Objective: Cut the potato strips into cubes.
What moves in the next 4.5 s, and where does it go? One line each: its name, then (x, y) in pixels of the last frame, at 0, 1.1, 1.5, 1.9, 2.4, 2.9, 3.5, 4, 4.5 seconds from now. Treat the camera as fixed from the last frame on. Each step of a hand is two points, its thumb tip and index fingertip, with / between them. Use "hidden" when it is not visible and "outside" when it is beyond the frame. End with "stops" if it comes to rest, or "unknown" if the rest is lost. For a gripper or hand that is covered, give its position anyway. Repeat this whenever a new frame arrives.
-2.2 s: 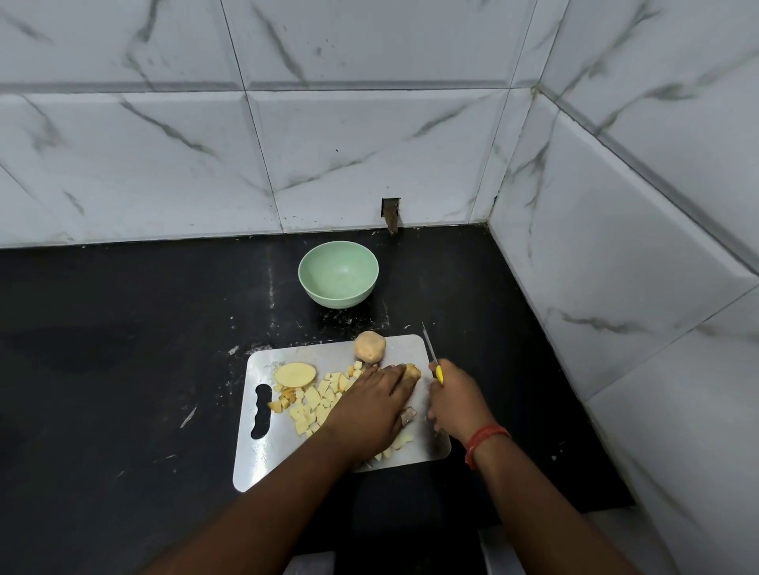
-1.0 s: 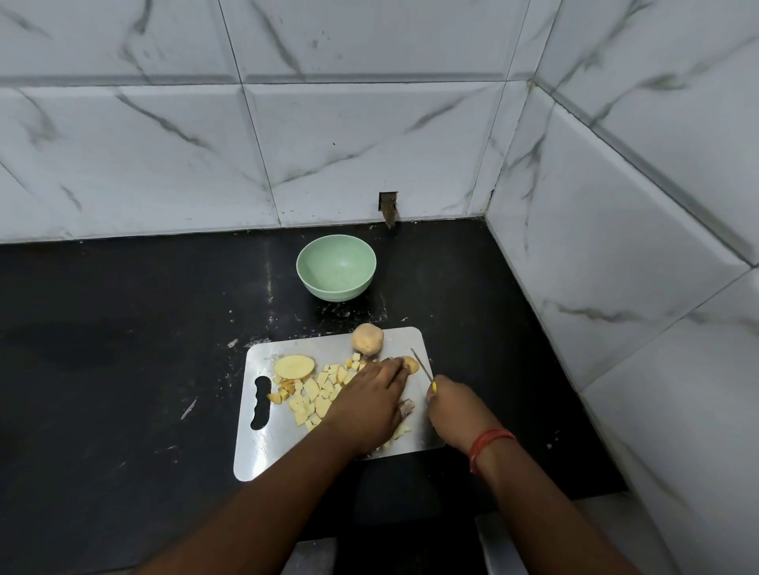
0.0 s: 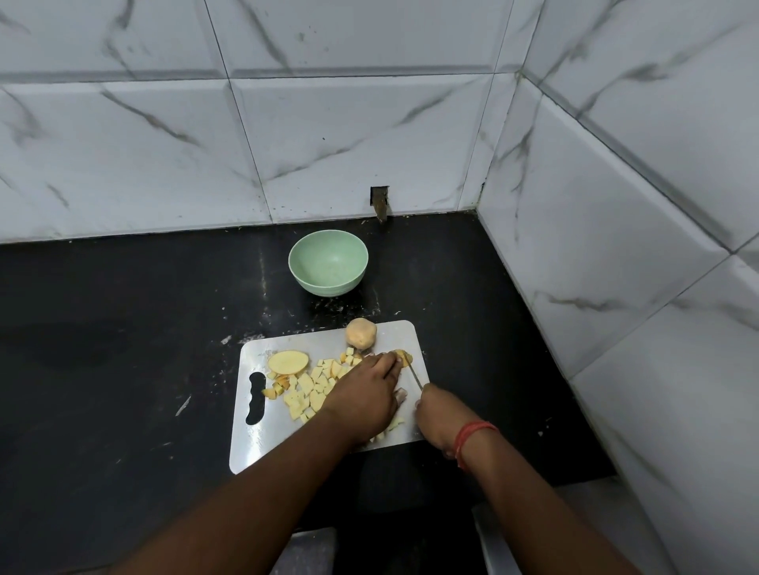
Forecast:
yellow-handled knife: (422, 388) (412, 378) (414, 383) (427, 406) (413, 385) stops
left hand: (404, 386)/(398, 351) (400, 391)/(395, 355) (400, 389)/(396, 353) (400, 387)/(395, 355) (397, 392)/(389, 361) (395, 392)/(389, 362) stops
right hand: (423, 406)/(425, 402) (414, 398)/(415, 391) (413, 400)/(417, 395) (430, 429)/(432, 422) (413, 398)/(416, 395) (414, 396)/(414, 390) (414, 400)/(413, 393) stops

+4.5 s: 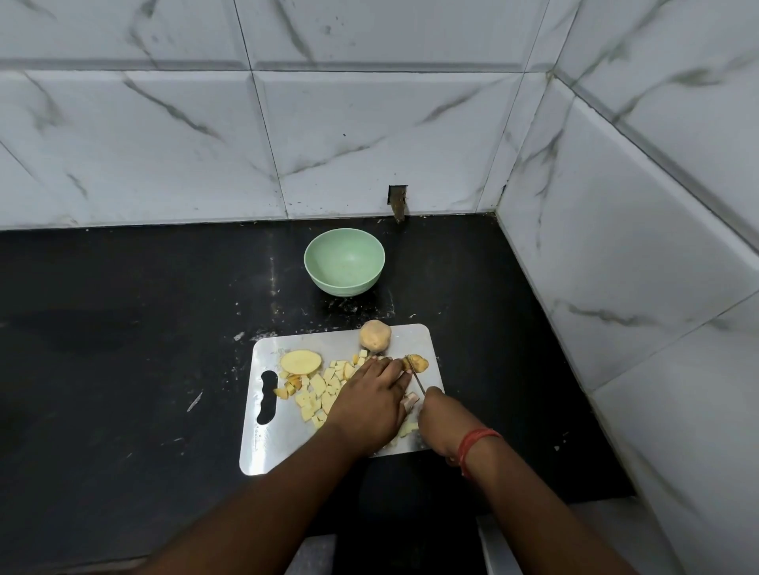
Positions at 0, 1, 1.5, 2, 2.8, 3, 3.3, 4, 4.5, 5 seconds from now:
yellow-handled knife: (425, 392) (438, 408) (463, 399) (459, 392) (427, 355) (415, 352) (405, 354) (420, 367) (405, 383) (393, 394)
oval potato slice: (301, 362) (301, 362) (301, 362) (301, 362) (313, 358) hidden hidden hidden (334, 366) (333, 374)
potato end piece with brown skin: (415, 364) (415, 363) hidden hidden (391, 368) (391, 368) (391, 368) (391, 368) (384, 367) (385, 374)
pile of potato cubes: (325, 390) (325, 390) (325, 390) (325, 390) (325, 390) (325, 390) (325, 390) (325, 390) (327, 426) (319, 434)
left hand: (412, 395)/(404, 372) (413, 394)/(404, 372) (432, 396)/(427, 357) (419, 392)/(403, 380) (320, 367)/(306, 347) (311, 359)/(309, 342) (328, 341)/(319, 342) (342, 337)/(333, 341) (337, 338)/(329, 344) (332, 343)/(324, 350)
right hand: (428, 411)/(430, 403) (441, 425)/(441, 422) (453, 408)/(458, 420) (452, 399)/(457, 412) (427, 367)/(418, 371) (420, 366)/(407, 362) (404, 366)/(394, 365) (422, 377)/(411, 379) (405, 396)/(392, 400) (385, 414)/(377, 413)

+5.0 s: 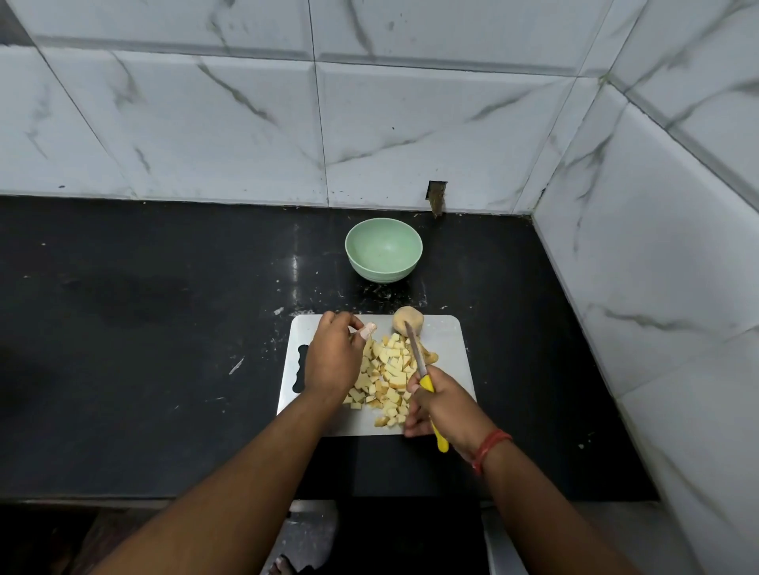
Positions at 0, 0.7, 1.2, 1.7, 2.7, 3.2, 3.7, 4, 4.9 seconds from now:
yellow-handled knife: (425, 376) (448, 353) (455, 356) (480, 369) (483, 359) (470, 368) (467, 367) (462, 365) (481, 380)
oval potato slice: (369, 350) (368, 360) (380, 359) (444, 362) (453, 358) stops
left hand: (369, 323)/(360, 329) (368, 335)/(361, 340) (377, 331)/(373, 340) (435, 355)/(436, 343) (452, 394)/(459, 357) (445, 398)/(447, 373) (446, 392)/(452, 366) (445, 393)/(450, 369) (444, 392)/(447, 374)
right hand: (415, 394)/(408, 391) (441, 362)/(429, 358) (447, 366)/(435, 361) (462, 371)/(456, 360) (475, 365)/(471, 358) (470, 379)/(471, 376) (470, 382)/(470, 376) (462, 389)/(466, 376) (483, 394)/(484, 390)

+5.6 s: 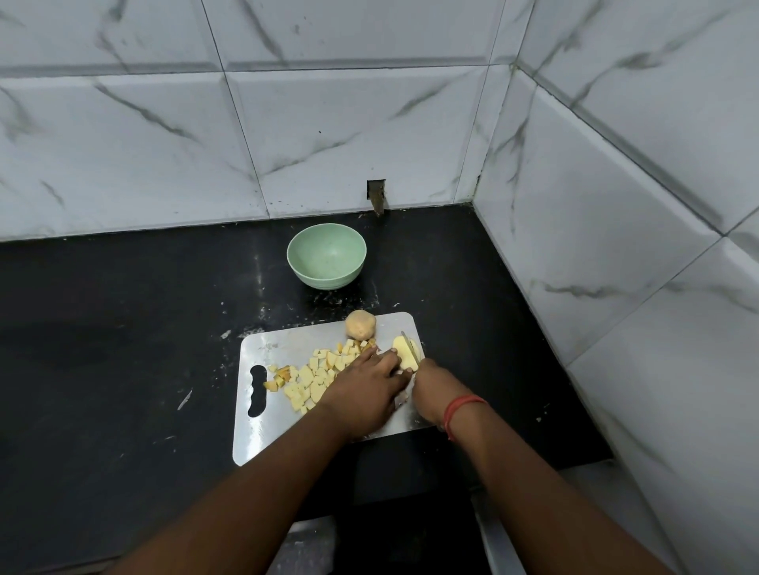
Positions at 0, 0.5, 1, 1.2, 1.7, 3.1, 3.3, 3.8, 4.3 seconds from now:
yellow-handled knife: (419, 363) (433, 397) (443, 387) (425, 365) (412, 364) (416, 368) (412, 369) (424, 390) (444, 407)
right hand: (420, 382)/(425, 373) (441, 422)/(441, 409) (445, 405)/(448, 401) (427, 382)/(433, 373) (419, 387)/(423, 373) (424, 387)/(424, 376) (420, 391)/(421, 378) (427, 411)/(429, 402) (439, 418)/(443, 429)

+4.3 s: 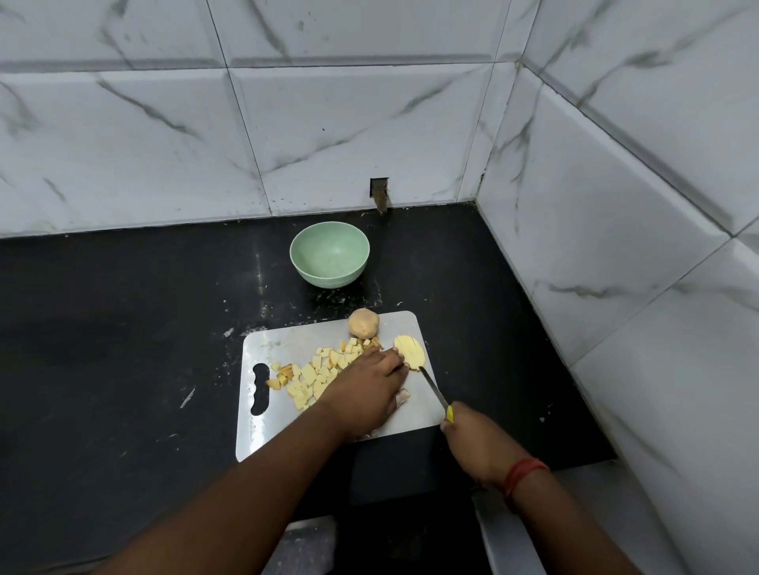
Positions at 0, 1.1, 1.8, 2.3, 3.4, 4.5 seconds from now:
yellow-handled knife: (447, 407) (456, 375) (417, 321) (438, 342) (438, 376) (447, 403)
oval potato slice: (409, 352) (413, 347) (402, 332) stops
left hand: (406, 389)/(408, 359) (391, 360)/(407, 346) (405, 364)/(401, 356) (408, 384)/(410, 372) (413, 407)/(407, 371) (413, 401)/(406, 368)
right hand: (442, 418)/(446, 429) (451, 383)/(454, 391) (425, 342)/(418, 335) (440, 357)/(431, 354) (438, 385)/(438, 395) (452, 423)/(452, 421)

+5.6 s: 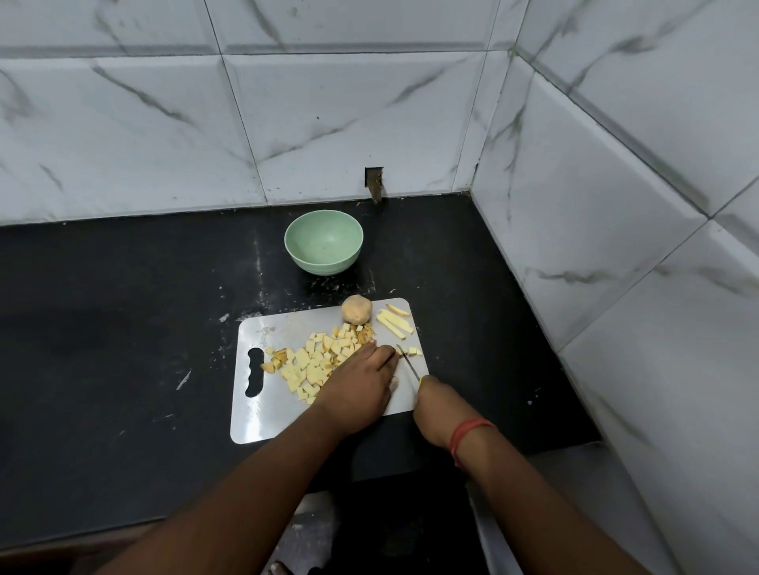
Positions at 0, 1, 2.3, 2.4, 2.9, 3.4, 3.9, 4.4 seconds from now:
yellow-handled knife: (420, 379) (416, 385) (450, 363) (448, 362) (448, 362) (441, 369) (432, 368) (436, 380)
left hand: (395, 377)/(394, 350) (392, 379)/(391, 353) (408, 358)/(399, 346) (405, 353)/(398, 333) (412, 372)/(394, 362) (412, 371)/(397, 342) (397, 369)/(385, 349) (396, 366)/(386, 345)
right hand: (426, 402)/(425, 392) (425, 410)/(422, 398) (441, 370)/(445, 382) (438, 369)/(442, 380) (439, 370)/(443, 381) (436, 378)/(442, 386) (435, 379)/(437, 374) (444, 401)/(439, 399)

